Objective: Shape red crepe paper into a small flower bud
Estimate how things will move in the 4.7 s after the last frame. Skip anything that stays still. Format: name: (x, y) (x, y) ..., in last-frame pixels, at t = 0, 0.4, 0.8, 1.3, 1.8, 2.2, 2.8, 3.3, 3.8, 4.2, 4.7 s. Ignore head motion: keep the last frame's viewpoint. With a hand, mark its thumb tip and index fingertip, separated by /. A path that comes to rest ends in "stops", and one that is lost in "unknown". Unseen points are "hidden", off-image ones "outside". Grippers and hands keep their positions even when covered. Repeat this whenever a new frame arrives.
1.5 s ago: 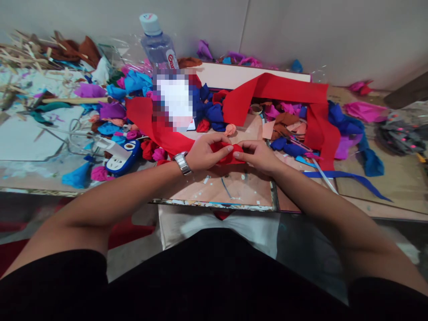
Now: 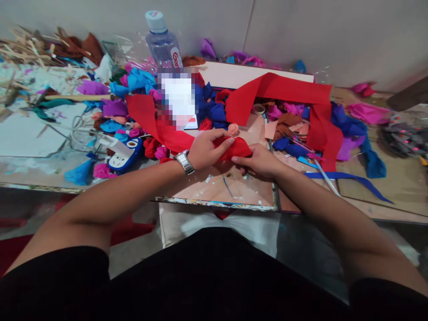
left hand: (234, 139)/(233, 140) (234, 137)/(234, 139) (237, 145)/(235, 148) (238, 145)/(235, 150) (233, 147)/(233, 152) (229, 147)/(233, 152) (235, 145)/(231, 151) stops
right hand: (228, 160)/(234, 162) (229, 162)/(235, 161) (235, 149)/(236, 145) (237, 147)/(238, 148) (238, 147)/(235, 146) (237, 151)/(233, 149) (238, 150)/(234, 148) (237, 148)/(236, 148) (235, 148)/(237, 151) (235, 145)/(237, 149) (238, 144)/(236, 146)

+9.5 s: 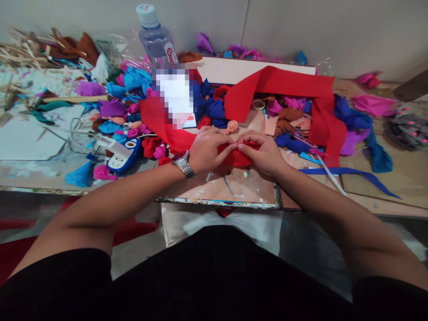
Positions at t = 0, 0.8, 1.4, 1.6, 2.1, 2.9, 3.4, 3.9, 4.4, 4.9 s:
left hand: (239, 146)/(235, 147) (240, 144)/(235, 149) (238, 148)/(236, 150) (238, 148)/(235, 151) (239, 151)/(235, 152) (233, 154)/(229, 159) (232, 153)/(231, 157) (235, 148)/(234, 152) (236, 148)/(235, 149) (238, 147)/(236, 148)
right hand: (236, 145)/(238, 148) (240, 143)/(238, 147) (239, 147)/(239, 147) (239, 148)/(240, 148) (238, 150)/(241, 152) (237, 151)/(237, 150) (239, 154)/(234, 152) (239, 152)/(236, 149) (238, 148)/(237, 148) (238, 147)/(239, 149)

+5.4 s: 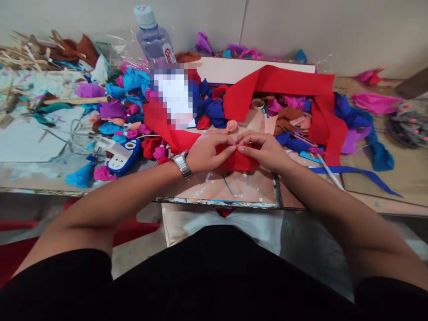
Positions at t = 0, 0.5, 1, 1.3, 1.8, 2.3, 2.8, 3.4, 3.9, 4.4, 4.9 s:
left hand: (236, 148)/(235, 151) (228, 147)/(231, 147) (221, 137)/(226, 136) (223, 140)/(229, 140) (232, 149)/(231, 151) (227, 148)/(231, 149) (227, 151)/(232, 150) (225, 152)/(229, 153) (231, 147)/(230, 152) (224, 152)/(228, 151) (217, 141)/(228, 140)

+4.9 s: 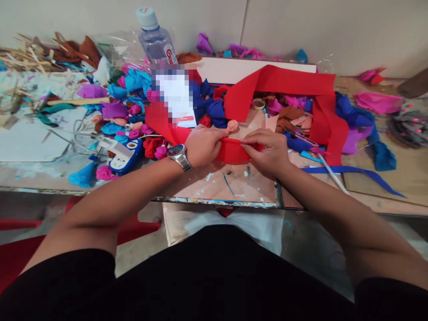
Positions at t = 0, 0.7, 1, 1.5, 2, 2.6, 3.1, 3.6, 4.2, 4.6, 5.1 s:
left hand: (218, 141)/(228, 140) (232, 147)/(230, 153) (232, 147)/(230, 151) (234, 146)/(232, 150) (237, 147)/(234, 149) (236, 148)/(235, 149) (235, 148)/(235, 148) (235, 147)/(233, 149) (236, 147)/(235, 149) (227, 147)/(229, 148) (217, 142)/(222, 143)
right hand: (242, 144)/(239, 145) (236, 151)/(233, 150) (237, 149)/(234, 148) (236, 148)/(236, 147) (237, 146)/(237, 148) (238, 147)/(238, 152) (237, 146)/(239, 150) (236, 149)/(238, 152) (240, 149)/(243, 154) (246, 151)/(250, 154) (257, 145)/(261, 147)

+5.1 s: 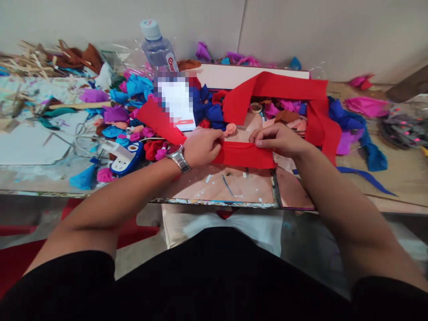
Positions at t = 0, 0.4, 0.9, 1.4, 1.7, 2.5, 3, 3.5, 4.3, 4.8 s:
red crepe paper strip: (177, 136) (178, 138) (182, 141) stops
left hand: (216, 145)/(221, 145) (223, 147)/(224, 148) (232, 155)/(231, 157) (232, 154)/(229, 158) (231, 155)/(228, 160) (231, 152)/(230, 159) (231, 152)/(229, 155) (233, 150)/(233, 151) (234, 149)/(232, 155) (221, 146)/(226, 148)
right hand: (254, 147)/(259, 149) (246, 153)/(250, 154) (238, 157)/(239, 158) (235, 155)/(235, 156) (236, 154)/(234, 154) (236, 154)/(232, 153) (235, 151)/(234, 151) (234, 150)/(236, 152) (236, 152)/(237, 156) (245, 146)/(246, 149)

